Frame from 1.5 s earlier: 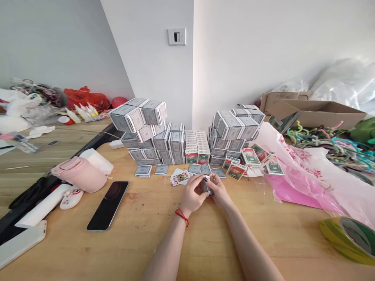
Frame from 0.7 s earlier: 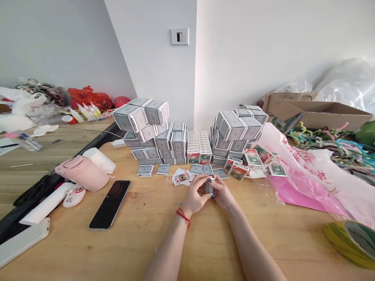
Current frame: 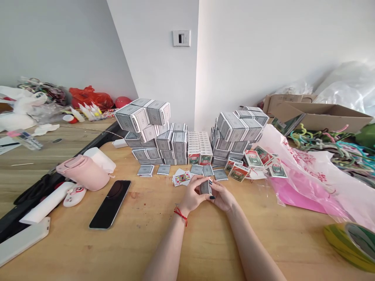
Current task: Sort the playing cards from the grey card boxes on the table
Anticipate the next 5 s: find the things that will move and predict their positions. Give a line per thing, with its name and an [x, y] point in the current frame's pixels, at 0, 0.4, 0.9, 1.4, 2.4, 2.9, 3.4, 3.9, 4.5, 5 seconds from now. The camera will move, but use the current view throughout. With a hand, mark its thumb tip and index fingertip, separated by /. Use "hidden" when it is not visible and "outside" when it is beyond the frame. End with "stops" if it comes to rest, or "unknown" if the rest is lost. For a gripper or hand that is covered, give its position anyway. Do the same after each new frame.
folded grey-backed playing cards: [206, 188] [207, 189] [217, 183] [211, 185] [206, 178] [209, 180] [204, 178] [203, 180] stops
left hand: [213, 197]/[210, 179] [213, 199]/[211, 179] [205, 184]/[206, 175] [205, 181]/[207, 177] [207, 185]/[201, 168] [211, 192]/[207, 176] [203, 187]/[200, 171] [199, 187]/[202, 172] stops
right hand: [210, 185]/[207, 181] [211, 185]/[210, 182] [215, 179]/[220, 177] [204, 190]/[212, 174] [209, 181]/[208, 174] [212, 183]/[210, 172] [211, 181]/[204, 175] [208, 180]/[201, 178] [209, 181]/[205, 177] [210, 182]/[207, 180]

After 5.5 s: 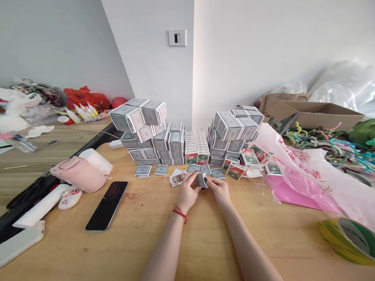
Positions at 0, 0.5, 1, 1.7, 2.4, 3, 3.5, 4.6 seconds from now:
folded grey-backed playing cards: [202, 180] [202, 181] [199, 179] [200, 180] [203, 187] [207, 173] [206, 170] [206, 170]
playing cards with court card on top: [178, 179] [178, 179] [178, 179] [178, 179] [178, 179] [182, 174] [183, 174] [204, 179]
red number playing cards: [176, 173] [176, 173] [176, 173] [176, 173] [176, 173] [184, 177] [185, 178] [178, 177]
left hand: [198, 188]/[201, 173] [199, 188]/[202, 174] [196, 186]/[198, 172] [199, 187]/[200, 172] [199, 180]/[199, 190] [189, 181]/[183, 171] [187, 180]/[179, 170] [190, 176]/[191, 173]
right hand: [207, 180]/[204, 179] [207, 180]/[204, 181] [203, 184]/[203, 176] [204, 183]/[204, 181] [205, 179]/[205, 190] [208, 177]/[209, 172] [208, 179]/[209, 172] [209, 176]/[211, 179]

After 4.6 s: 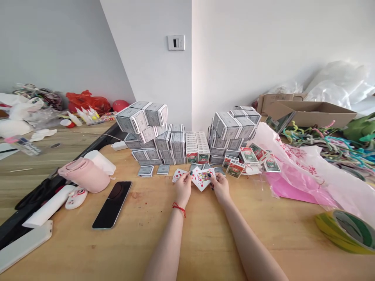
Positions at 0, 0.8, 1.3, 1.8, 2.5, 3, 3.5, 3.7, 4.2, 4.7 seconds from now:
left hand: [192, 175]/[193, 172] [177, 173]/[175, 170] [195, 176]/[194, 175] [199, 178]/[200, 179] [196, 177]/[194, 185] [196, 177]/[193, 185] [194, 177]/[194, 185] [195, 178]/[194, 185] [198, 180]/[197, 186] [201, 179]/[200, 183]
right hand: [210, 175]/[213, 178] [210, 176]/[209, 177] [207, 178]/[205, 178] [209, 177]/[207, 176] [207, 178]/[205, 178] [207, 179]/[204, 177] stops

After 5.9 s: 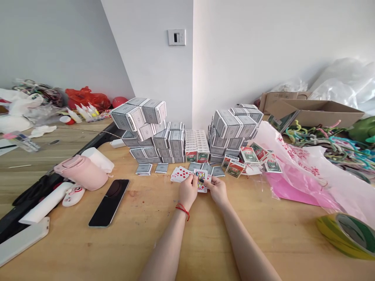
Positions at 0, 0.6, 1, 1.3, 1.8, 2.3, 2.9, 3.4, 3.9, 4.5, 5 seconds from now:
playing cards with court card on top: [202, 181] [203, 179] [203, 178] [202, 176] [201, 178] [204, 178] [205, 178] [202, 177] [201, 179] [197, 178] [194, 179]
left hand: [196, 177]/[196, 186] [195, 175]/[196, 187] [199, 178]/[198, 187] [198, 177]/[198, 184] [198, 181]/[197, 185] [202, 182]/[202, 186] [200, 181]/[201, 184] [198, 179]/[198, 182] [197, 180]/[195, 184] [204, 181]/[206, 177] [203, 180]/[202, 180]
right hand: [204, 181]/[202, 180] [206, 179]/[205, 177] [206, 178]/[204, 177] [208, 177]/[205, 174] [207, 179]/[204, 175] [211, 178]/[208, 176] [214, 174]/[210, 176] [208, 177]/[204, 174] [205, 180]/[200, 177] [202, 181]/[198, 181] [198, 184]/[195, 187]

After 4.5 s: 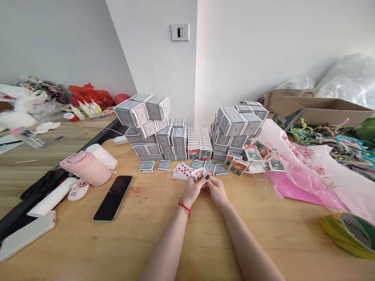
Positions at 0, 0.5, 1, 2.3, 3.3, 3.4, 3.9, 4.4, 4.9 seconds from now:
playing cards with court card on top: [200, 175] [197, 176] [198, 175] [203, 178] [203, 178] [203, 178] [203, 181] [203, 183] [202, 185]
left hand: [207, 178]/[209, 175] [206, 177]/[204, 178] [206, 175]/[205, 176] [198, 175]/[198, 165] [198, 176]/[199, 167] [198, 176]/[199, 167] [198, 175]/[199, 171] [198, 176]/[200, 175] [197, 178]/[202, 179]
right hand: [205, 179]/[200, 178] [201, 181]/[197, 184] [203, 180]/[201, 185] [209, 176]/[210, 166] [208, 176]/[208, 168] [208, 176]/[208, 168] [207, 177]/[208, 174] [208, 178]/[208, 176] [208, 176]/[207, 178]

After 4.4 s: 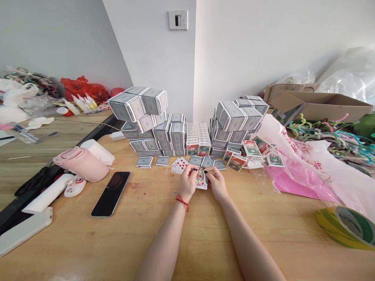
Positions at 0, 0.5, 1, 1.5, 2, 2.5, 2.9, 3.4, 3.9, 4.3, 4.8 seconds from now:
right hand: [206, 173]/[206, 172] [206, 171]/[205, 174] [205, 174]/[205, 176] [201, 177]/[202, 178] [199, 179]/[198, 181] [199, 180]/[197, 181] [199, 180]/[198, 178] [200, 177]/[202, 179] [206, 172]/[208, 175] [208, 171]/[207, 170] [203, 174]/[202, 175]

